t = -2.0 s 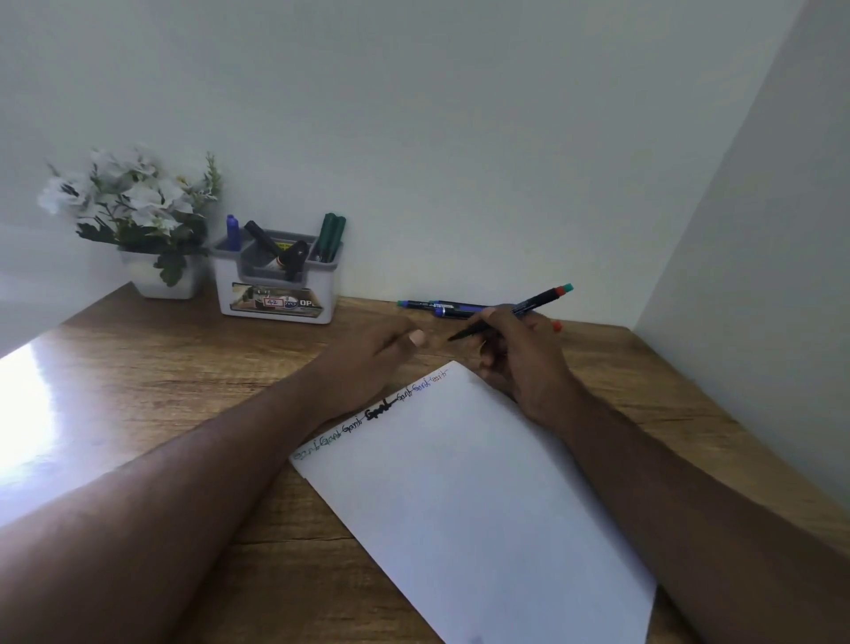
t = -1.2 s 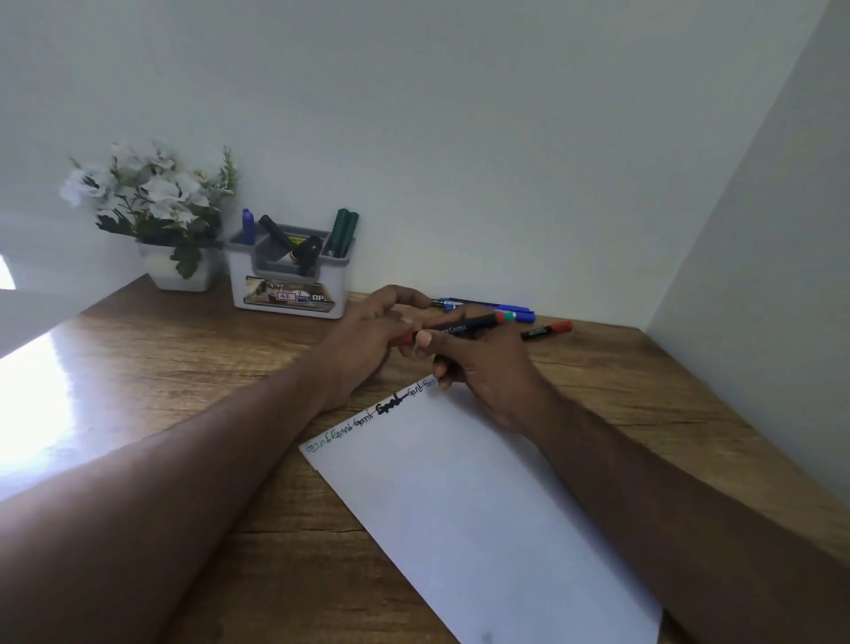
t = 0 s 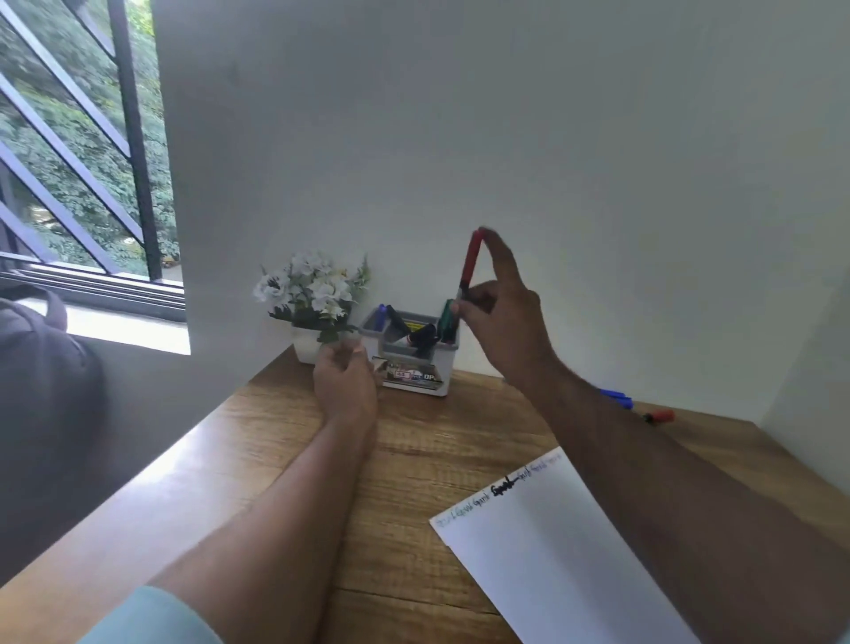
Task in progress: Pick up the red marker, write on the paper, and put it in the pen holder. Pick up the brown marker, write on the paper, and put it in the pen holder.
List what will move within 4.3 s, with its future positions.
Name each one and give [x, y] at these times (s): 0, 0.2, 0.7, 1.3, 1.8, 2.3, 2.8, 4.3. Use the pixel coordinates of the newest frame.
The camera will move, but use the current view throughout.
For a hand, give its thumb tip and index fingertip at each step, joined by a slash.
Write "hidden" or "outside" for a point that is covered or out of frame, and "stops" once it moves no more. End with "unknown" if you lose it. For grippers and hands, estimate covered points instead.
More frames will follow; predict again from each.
black marker with red cap and teal end: [465, 281] [426, 262] [391, 305] [399, 305] stops
black marker with red-brown cap and teal end: [649, 417] hidden hidden hidden [598, 386] [608, 421] [645, 409] [603, 412]
left hand: [359, 349]/[359, 342] [364, 351]/[364, 338] [377, 353]/[385, 341] [538, 428]/[548, 420] [553, 416]/[549, 384] [561, 430]/[563, 437] [551, 466]/[552, 452] [548, 469]/[551, 457]
right hand: [456, 305]/[481, 227] [422, 274]/[454, 202] [393, 292]/[407, 245] [621, 427]/[621, 413] [597, 383]/[600, 377] [573, 403]/[557, 420] [599, 410]/[607, 412] [566, 434]/[565, 443]

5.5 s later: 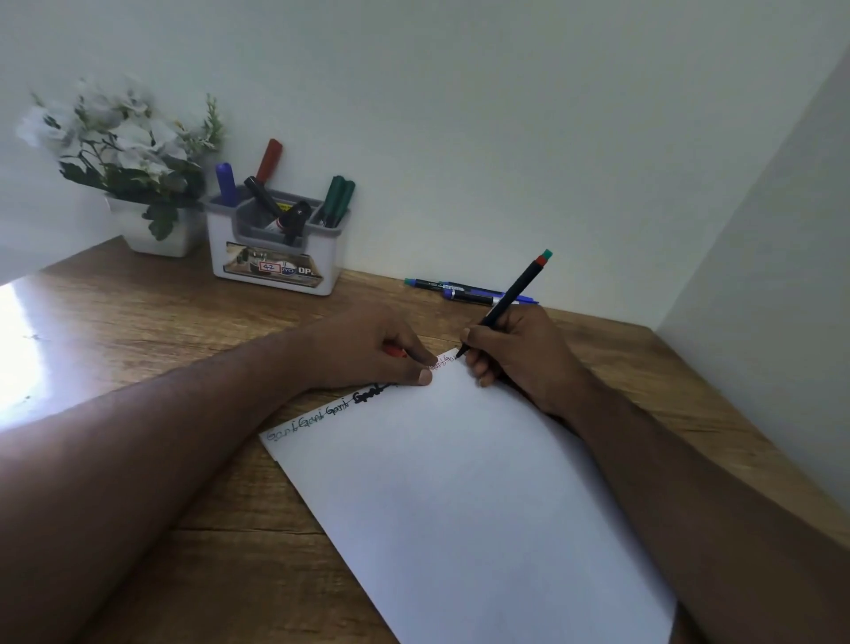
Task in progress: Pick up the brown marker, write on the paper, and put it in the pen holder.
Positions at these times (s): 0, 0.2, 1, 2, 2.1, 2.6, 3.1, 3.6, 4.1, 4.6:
black marker with red-brown cap and teal end: [506, 303] [507, 303] [511, 299] [516, 301] [513, 302] [519, 300] [504, 293] [485, 296] [466, 291] [340, 136]
left hand: [430, 372]/[440, 361] [430, 371]/[440, 360] [429, 371]/[437, 359] [428, 371]/[437, 360] [430, 370]/[439, 360] [434, 371]/[438, 363] [415, 306]/[430, 309] [427, 287]/[448, 290] [412, 269]/[430, 280] [212, 222]/[228, 225]
right hand: [466, 332]/[462, 345] [466, 332]/[463, 344] [474, 333]/[469, 346] [472, 322]/[466, 340] [469, 327]/[462, 344] [473, 320]/[466, 336] [456, 300]/[458, 299] [426, 310]/[451, 306] [422, 306]/[426, 301] [344, 185]/[316, 120]

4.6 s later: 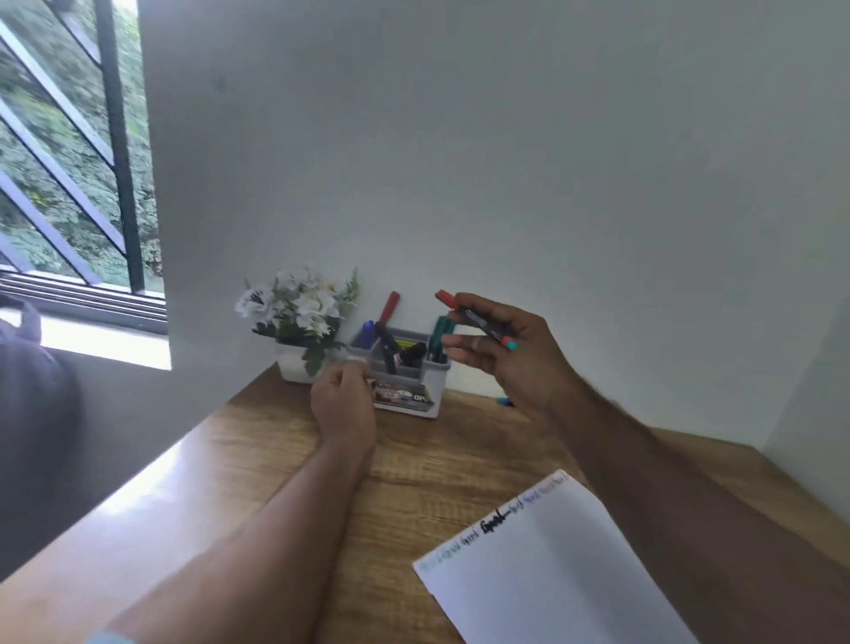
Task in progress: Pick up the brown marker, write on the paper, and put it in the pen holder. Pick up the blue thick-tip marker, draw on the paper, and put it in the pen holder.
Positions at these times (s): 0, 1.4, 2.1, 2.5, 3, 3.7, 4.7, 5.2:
black marker with red-brown cap and teal end: [477, 320] [372, 319] stops
blue thick-tip marker with black and silver barrel: [585, 429] [585, 429] [553, 402] [605, 453] [612, 507] [510, 521] stops
left hand: [359, 368]/[372, 372] [471, 409]/[482, 411] [494, 427]/[498, 407] [541, 454]/[561, 455] [471, 497]/[478, 469] [435, 553]/[473, 546] [434, 551]/[462, 536] [436, 552]/[463, 537]
right hand: [469, 344]/[453, 303] [526, 376]/[519, 370] [548, 404]/[549, 400] [558, 432]/[564, 444] [598, 461]/[564, 481] [473, 513]/[468, 528] stops

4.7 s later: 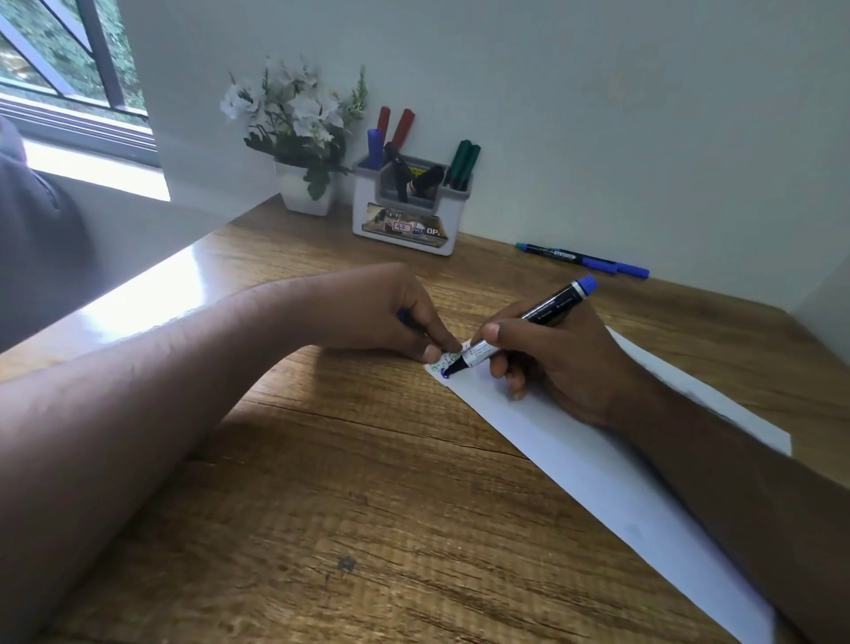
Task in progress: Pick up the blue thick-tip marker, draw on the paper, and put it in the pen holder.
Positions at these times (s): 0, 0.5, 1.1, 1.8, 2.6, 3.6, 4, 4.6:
blue thick-tip marker with black and silver barrel: [521, 327] [525, 322] [530, 318] [536, 314] [533, 314] [542, 284] [517, 290] [519, 278]
left hand: [439, 357]/[468, 348] [441, 359]/[469, 348] [441, 357]/[472, 347] [442, 358]/[468, 348] [441, 363]/[469, 351] [469, 336]/[499, 233] [465, 269]/[504, 230] [473, 259]/[491, 234]
right hand: [483, 327]/[476, 342] [487, 322]/[482, 341] [493, 317]/[491, 338] [502, 312]/[494, 331] [502, 307]/[491, 327] [508, 285]/[511, 286] [498, 294]/[488, 274] [492, 283]/[482, 265]

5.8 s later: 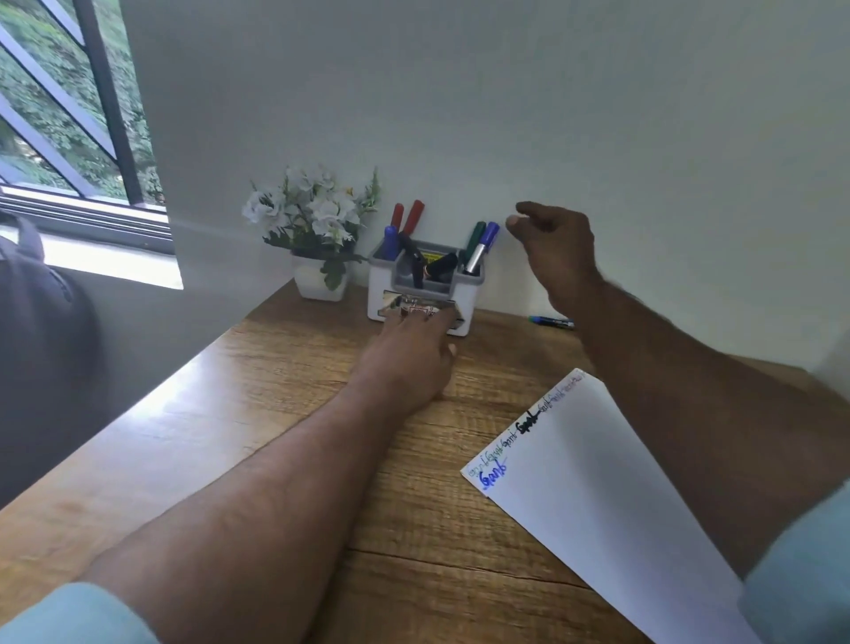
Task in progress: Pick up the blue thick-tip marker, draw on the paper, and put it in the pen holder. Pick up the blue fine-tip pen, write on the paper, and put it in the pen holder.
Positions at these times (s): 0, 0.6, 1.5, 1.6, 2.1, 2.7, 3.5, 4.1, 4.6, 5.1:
blue fine-tip pen with black barrel and teal end: [560, 323] [558, 320] [584, 365] [605, 353] [586, 375] [571, 383] [571, 384] [571, 386] [572, 378] [569, 376]
left hand: [450, 340]/[455, 301] [476, 354]/[493, 337] [572, 373]/[542, 385] [551, 355]/[485, 364] [509, 425]/[483, 407] stops
right hand: [510, 217]/[516, 207] [546, 321]/[536, 314] [580, 336]/[556, 362] [601, 329]/[566, 349] [547, 395]/[549, 415] [522, 406]/[518, 430] [522, 406]/[522, 433] [523, 408]/[528, 437] [525, 403]/[531, 424] [527, 403]/[528, 423]

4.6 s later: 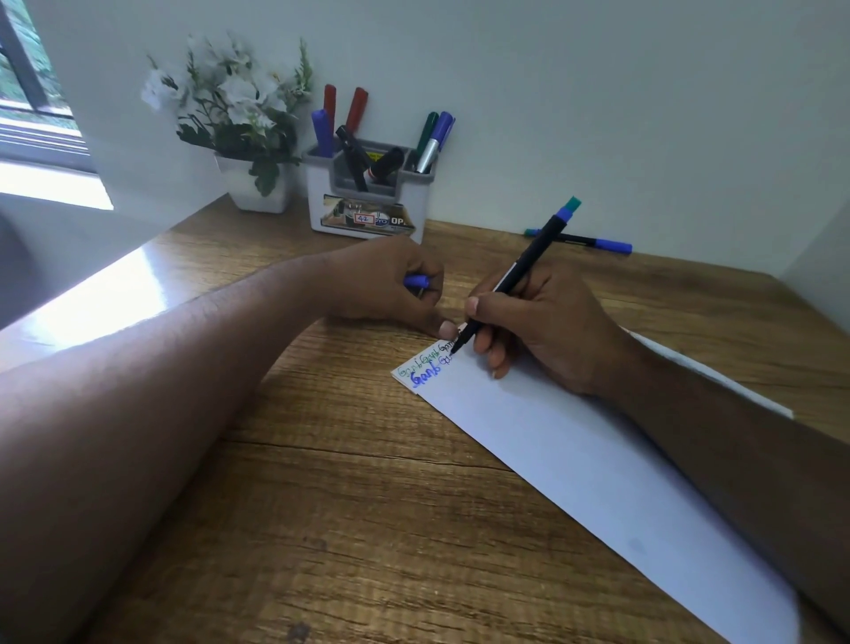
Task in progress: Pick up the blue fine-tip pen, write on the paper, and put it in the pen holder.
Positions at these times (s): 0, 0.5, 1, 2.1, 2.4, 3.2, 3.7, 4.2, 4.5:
blue fine-tip pen with black barrel and teal end: [517, 275] [516, 274] [515, 271] [518, 270] [528, 266] [514, 266] [502, 273] [470, 154] [476, 101]
left hand: [453, 329]/[424, 308] [452, 331]/[426, 309] [451, 329]/[425, 307] [449, 328]/[425, 308] [453, 326]/[428, 312] [475, 248]/[491, 259] [455, 218]/[472, 228] [366, 203]/[371, 187] [382, 213]/[388, 192]
right hand: [464, 301]/[466, 320] [467, 302]/[466, 321] [466, 299]/[465, 318] [467, 294]/[465, 315] [476, 284]/[474, 307] [475, 277]/[483, 267] [450, 271]/[443, 274] [474, 164]/[472, 115] [476, 105]/[548, 7]

